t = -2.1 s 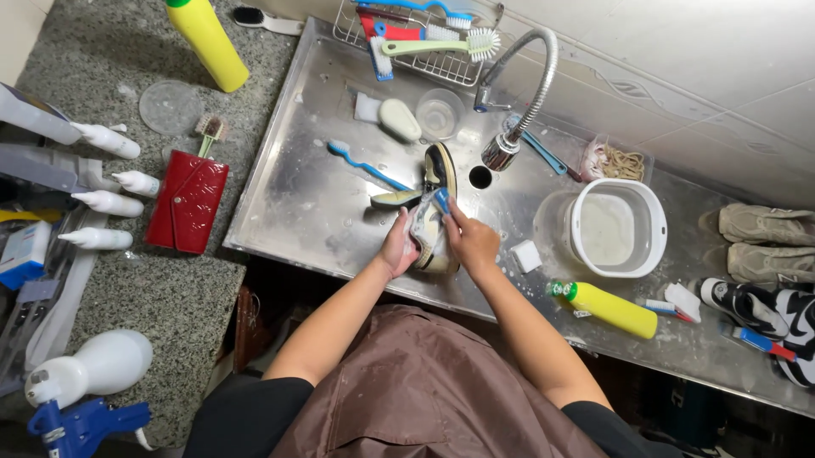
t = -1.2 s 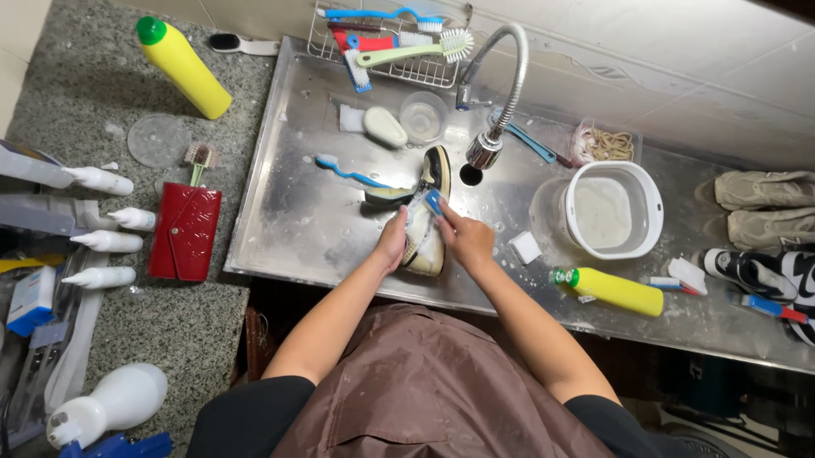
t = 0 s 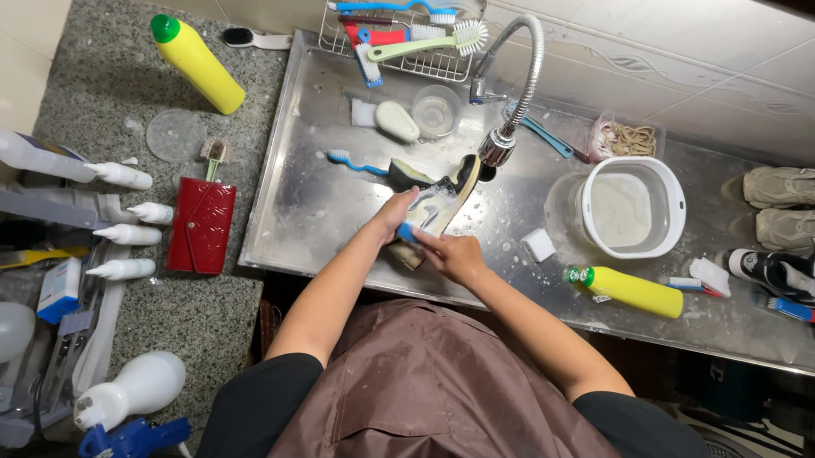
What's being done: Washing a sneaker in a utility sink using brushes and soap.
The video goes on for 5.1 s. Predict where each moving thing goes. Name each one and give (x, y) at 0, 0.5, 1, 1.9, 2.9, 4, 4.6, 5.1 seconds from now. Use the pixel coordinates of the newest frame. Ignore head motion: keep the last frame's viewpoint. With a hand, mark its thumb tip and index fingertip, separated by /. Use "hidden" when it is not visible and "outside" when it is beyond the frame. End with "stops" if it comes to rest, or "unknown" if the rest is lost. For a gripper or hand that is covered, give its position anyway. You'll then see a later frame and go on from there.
cream and black sneaker: (434, 210) (429, 213) (430, 211) (431, 212) (436, 214) (434, 221) (436, 222) (449, 229)
red and blue scrub brush: (415, 237) (439, 208) (438, 212) (415, 235) (430, 220) (451, 201) (458, 216) (490, 201)
left hand: (416, 188)/(432, 203) (415, 188)/(429, 199) (414, 190)/(426, 200) (413, 183)/(432, 198) (414, 199)/(427, 204) (416, 199)/(430, 204) (430, 217)/(436, 218) (444, 242)/(459, 220)
right hand: (430, 239)/(425, 221) (443, 218)/(444, 199) (431, 240)/(426, 221) (427, 237)/(426, 219) (434, 229)/(432, 209) (448, 212)/(449, 193) (459, 229)/(459, 206) (486, 212)/(489, 193)

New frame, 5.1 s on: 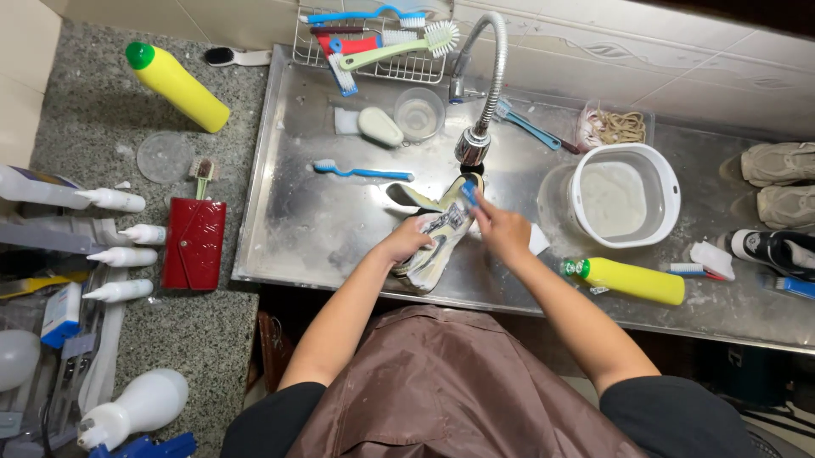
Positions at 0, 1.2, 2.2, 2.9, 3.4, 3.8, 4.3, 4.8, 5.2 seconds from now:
cream and black sneaker: (438, 232) (448, 224) (435, 220) (434, 230) (441, 220) (438, 215) (438, 208) (443, 206) (430, 217)
red and blue scrub brush: (475, 201) (483, 190) (519, 236) (489, 231) (451, 220) (455, 233) (444, 238) (437, 223) (464, 215)
left hand: (434, 244)/(447, 221) (429, 203)/(451, 200) (458, 253)/(458, 226) (406, 220)/(425, 216) (407, 210)/(434, 205) (394, 205)/(428, 197) (386, 196)/(428, 190) (396, 208)/(434, 207) (396, 213)/(431, 205)
right hand: (472, 212)/(474, 193) (473, 211)/(481, 192) (507, 239)/(523, 224) (489, 240)/(497, 222) (448, 235)/(450, 218) (455, 240)/(457, 224) (450, 247)/(452, 229) (445, 234)/(447, 216) (453, 226)/(457, 208)

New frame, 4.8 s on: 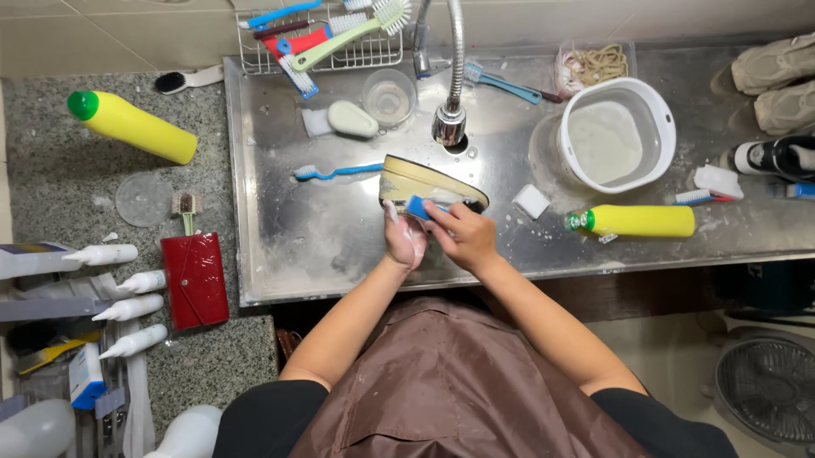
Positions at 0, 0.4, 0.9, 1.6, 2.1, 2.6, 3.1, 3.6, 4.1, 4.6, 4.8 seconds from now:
cream and black sneaker: (430, 190) (419, 205) (420, 200) (430, 192) (430, 194) (443, 191) (447, 205) (427, 189) (417, 192) (413, 191) (401, 194)
red and blue scrub brush: (425, 211) (452, 196) (463, 208) (424, 205) (476, 204) (478, 198) (460, 186) (492, 207) (438, 167) (458, 196) (428, 191)
left hand: (383, 202)/(422, 191) (384, 208)/(418, 191) (399, 208)/(417, 198) (409, 205)/(425, 198) (444, 221)/(449, 210) (458, 227)/(456, 219) (469, 236)/(468, 229) (434, 202)/(439, 190) (437, 204)/(436, 188) (389, 179)/(399, 167) (373, 179)/(388, 168)
right hand: (436, 220)/(434, 201) (443, 209)/(443, 191) (455, 218)/(457, 199) (437, 217)/(438, 196) (472, 212)/(477, 191) (476, 210)/(482, 186) (464, 204)/(463, 180) (481, 216)/(493, 188) (441, 185)/(449, 155) (449, 201)/(456, 178) (436, 204)/(439, 181)

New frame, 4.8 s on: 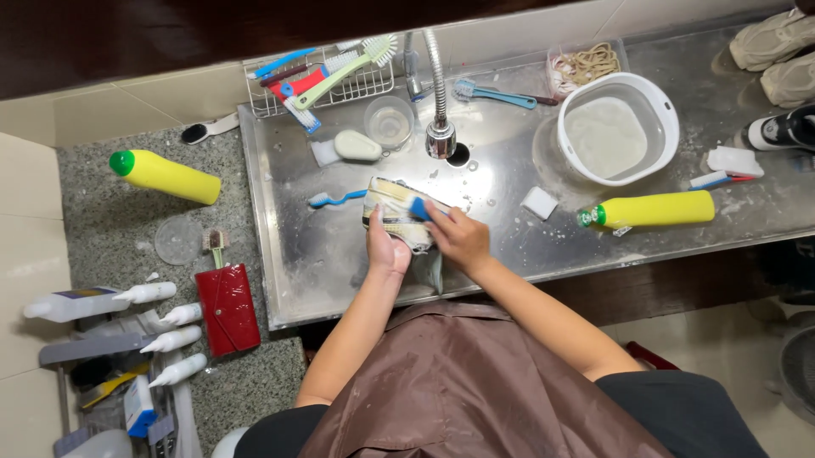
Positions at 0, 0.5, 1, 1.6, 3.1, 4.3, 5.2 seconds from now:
cream and black sneaker: (405, 218) (400, 220) (405, 229) (399, 218) (445, 230) (439, 218) (449, 220)
red and blue scrub brush: (427, 212) (438, 212) (408, 219) (417, 204) (485, 231) (441, 192) (468, 168)
left hand: (376, 206)/(390, 194) (364, 211)/(381, 196) (380, 221)/(396, 210) (410, 221)/(407, 208) (487, 254)/(479, 237) (474, 251)/(471, 240) (463, 247)/(455, 237)
right hand: (436, 224)/(436, 202) (434, 223)/(431, 201) (412, 231)/(407, 209) (418, 218)/(416, 190) (491, 238)/(484, 221) (438, 202)/(435, 181) (464, 173)/(467, 156)

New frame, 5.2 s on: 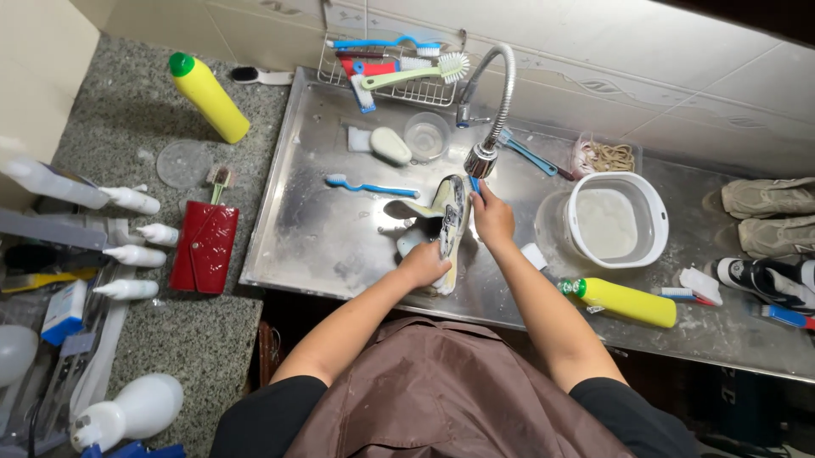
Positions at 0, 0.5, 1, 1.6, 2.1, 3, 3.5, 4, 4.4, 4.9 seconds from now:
cream and black sneaker: (444, 232) (454, 237) (446, 243) (453, 230) (400, 232) (380, 227) (381, 225) (383, 223) (403, 214) (417, 204)
red and blue scrub brush: (479, 192) (493, 262) (475, 272) (489, 260) (498, 162) (450, 222) (448, 226) (447, 222) (457, 227) (476, 271)
left hand: (449, 261)/(443, 250) (458, 284)/(449, 264) (469, 199)/(462, 198) (442, 244)/(429, 218) (379, 223)/(376, 228) (363, 231)/(363, 233) (370, 236)/(368, 232) (375, 236)/(368, 225) (400, 226)/(392, 214) (433, 221)/(424, 206)
right hand: (474, 194)/(482, 181) (491, 261)/(496, 249) (455, 274)/(483, 257) (474, 263)/(478, 257) (496, 153)/(493, 147) (451, 195)/(444, 196) (448, 188)/(446, 183) (438, 196)/(444, 172) (445, 220)/(449, 221) (447, 229)/(462, 223)

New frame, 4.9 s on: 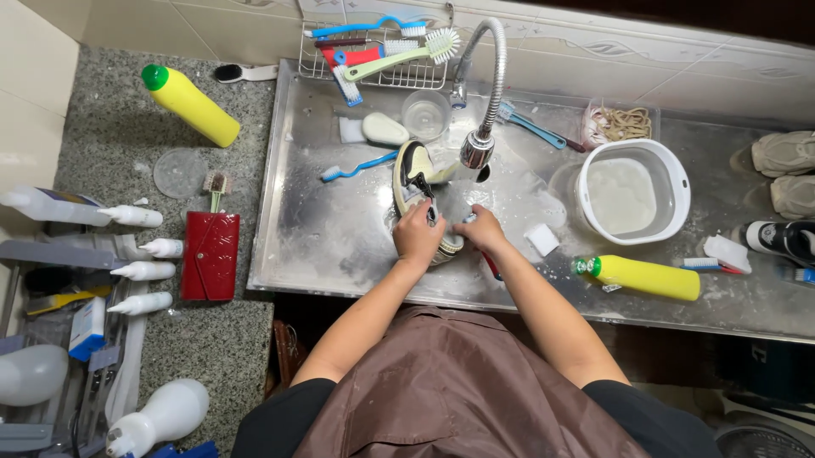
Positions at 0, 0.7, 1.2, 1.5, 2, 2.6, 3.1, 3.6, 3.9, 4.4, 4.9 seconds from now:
cream and black sneaker: (422, 197) (418, 203) (427, 200) (457, 199) (466, 181) (472, 200) (479, 194) (438, 194) (428, 203) (462, 208) (476, 202)
left hand: (439, 215)/(429, 200) (425, 220)/(420, 205) (425, 231)/(404, 199) (446, 232)/(446, 197) (462, 213)/(453, 179) (457, 186)/(459, 163) (462, 188)/(463, 167) (420, 202)/(422, 173) (428, 228)/(396, 175) (446, 199)/(442, 172) (477, 181)/(476, 163)
right hand: (455, 220)/(470, 211) (436, 204)/(436, 198) (443, 206)/(442, 211) (469, 207)/(465, 201) (464, 200)/(466, 183) (481, 220)/(477, 196) (487, 222)/(480, 196) (476, 200)/(470, 191) (470, 191)/(463, 178) (480, 162)/(467, 164) (481, 188)/(487, 163)

